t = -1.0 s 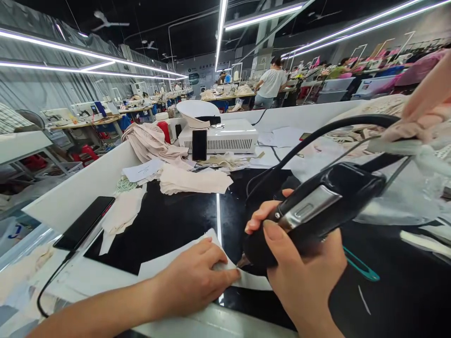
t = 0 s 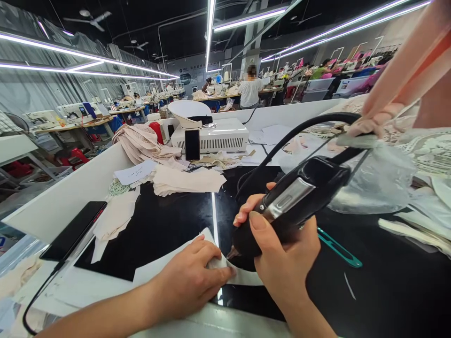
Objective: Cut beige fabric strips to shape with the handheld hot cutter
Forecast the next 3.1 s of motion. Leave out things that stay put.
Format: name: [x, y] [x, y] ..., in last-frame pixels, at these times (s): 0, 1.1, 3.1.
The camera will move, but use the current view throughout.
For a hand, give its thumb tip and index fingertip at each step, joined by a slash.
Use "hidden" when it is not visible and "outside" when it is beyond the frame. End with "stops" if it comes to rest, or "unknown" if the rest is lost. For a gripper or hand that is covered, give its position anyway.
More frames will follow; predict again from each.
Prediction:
black handheld hot cutter: [290, 207] [263, 200] [226, 182]
beige fabric piece: [194, 253] [191, 257] [196, 265]
right hand: [239, 206]/[258, 200] [236, 201]/[249, 199] [289, 255]/[291, 249]

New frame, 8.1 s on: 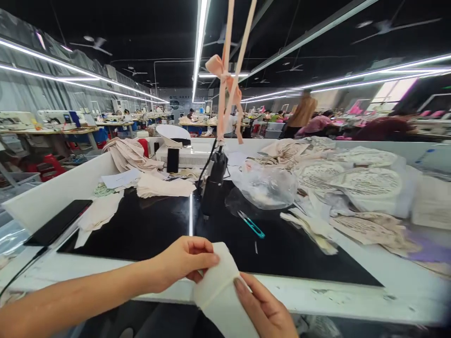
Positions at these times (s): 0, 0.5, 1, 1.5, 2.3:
beige fabric piece: [222, 293] [224, 320] [196, 288] [148, 212] [167, 188]
left hand: [229, 260]/[207, 261] [222, 294]/[204, 274] [188, 252]/[176, 246] [142, 184]/[131, 190] [154, 175]/[151, 177]

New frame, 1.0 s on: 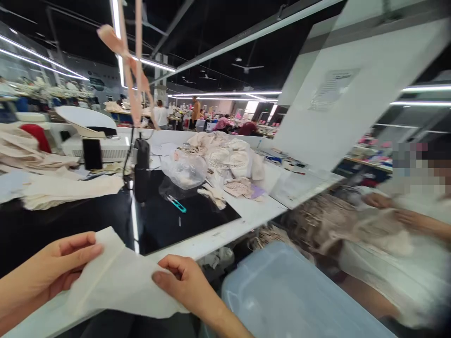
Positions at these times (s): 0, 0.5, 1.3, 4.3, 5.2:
beige fabric piece: [123, 280] [68, 224] [98, 190] [80, 183] [80, 183]
beige fabric piece: hidden hidden hidden [67, 255] [82, 259]
left hand: [117, 249]/[105, 248] [39, 188]/[19, 201] [70, 174]/[66, 177] [83, 224]/[70, 237] [96, 222]/[91, 234]
right hand: [146, 275]/[158, 283] [78, 219]/[96, 221] [115, 171]/[122, 167] unknown

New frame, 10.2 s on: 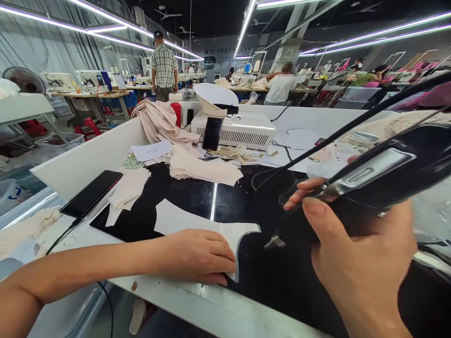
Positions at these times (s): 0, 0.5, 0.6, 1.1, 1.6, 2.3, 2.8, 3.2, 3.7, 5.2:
black handheld hot cutter: [366, 190] [354, 267] [352, 265] [349, 262] [346, 258] [335, 255] [324, 254] [325, 252] [333, 249] [433, 235]
beige fabric piece: [208, 231] [206, 230] [206, 230] [207, 230] [208, 229] [207, 227] [206, 227] [207, 227] [206, 227] [196, 241]
left hand: [232, 285]/[232, 273] [236, 281]/[226, 274] [236, 279]/[223, 274] [234, 271]/[223, 275] [236, 277]/[230, 275] [232, 272]/[229, 268] [230, 274]/[227, 272] [229, 275]/[229, 274] [229, 274]/[229, 272] [227, 286]/[232, 280]
right hand: [286, 189]/[324, 186] [297, 244]/[319, 216] [291, 244]/[315, 218] [292, 245]/[310, 219] [291, 237]/[317, 218] [288, 238]/[314, 216] [285, 240]/[316, 215] [288, 242]/[317, 218] [284, 234]/[317, 214] [344, 207]/[390, 205]

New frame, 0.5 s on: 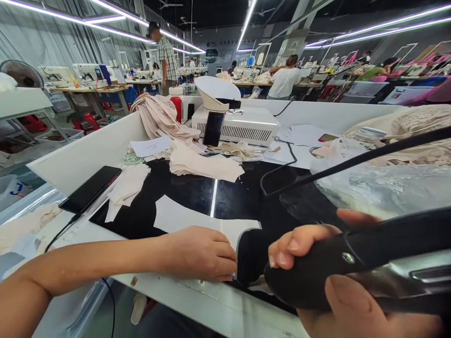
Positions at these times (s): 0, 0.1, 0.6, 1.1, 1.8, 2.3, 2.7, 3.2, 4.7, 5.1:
black handheld hot cutter: [373, 268] [371, 265] [370, 262] [364, 258] [353, 254] [340, 253] [341, 251] [349, 248] outside [444, 210]
beige fabric piece: [208, 225] [208, 225] [209, 226] [209, 225] [208, 223] [208, 223] [208, 223] [207, 223] [197, 236] [189, 234]
left hand: [238, 276]/[228, 270] [238, 274]/[225, 269] [235, 266]/[224, 271] [238, 273]/[231, 270] [234, 267]/[231, 263] [232, 270]/[229, 268] [231, 271]/[230, 269] [231, 270]/[230, 267] [229, 282]/[234, 276] [253, 265]/[253, 251]
right hand: [307, 242]/[330, 212] [300, 241]/[325, 214] [303, 243]/[320, 215] [301, 234]/[328, 215] [297, 236]/[325, 212] [294, 237]/[327, 211] [298, 239]/[328, 215] [293, 231]/[328, 210] [358, 203]/[409, 201] [344, 194]/[367, 195]

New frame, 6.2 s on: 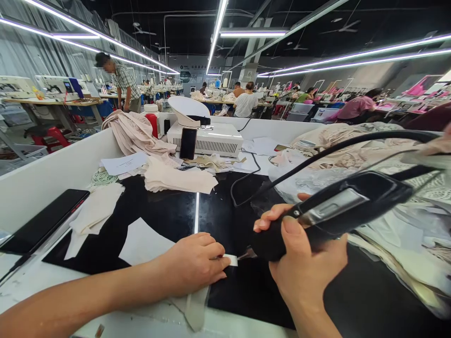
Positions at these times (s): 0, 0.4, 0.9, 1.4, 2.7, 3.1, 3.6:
black handheld hot cutter: [331, 212] [329, 213] [318, 209] [317, 211] [315, 214] [308, 218] [321, 222]
left hand: [224, 274]/[221, 264] [224, 273]/[222, 263] [221, 273]/[219, 266] [214, 269]/[209, 273] stops
right hand: [276, 207]/[294, 198] [277, 207]/[297, 200] [268, 205]/[289, 198] [265, 204]/[294, 199] [263, 205]/[287, 197] [258, 212]/[280, 203] [267, 214]/[292, 203]

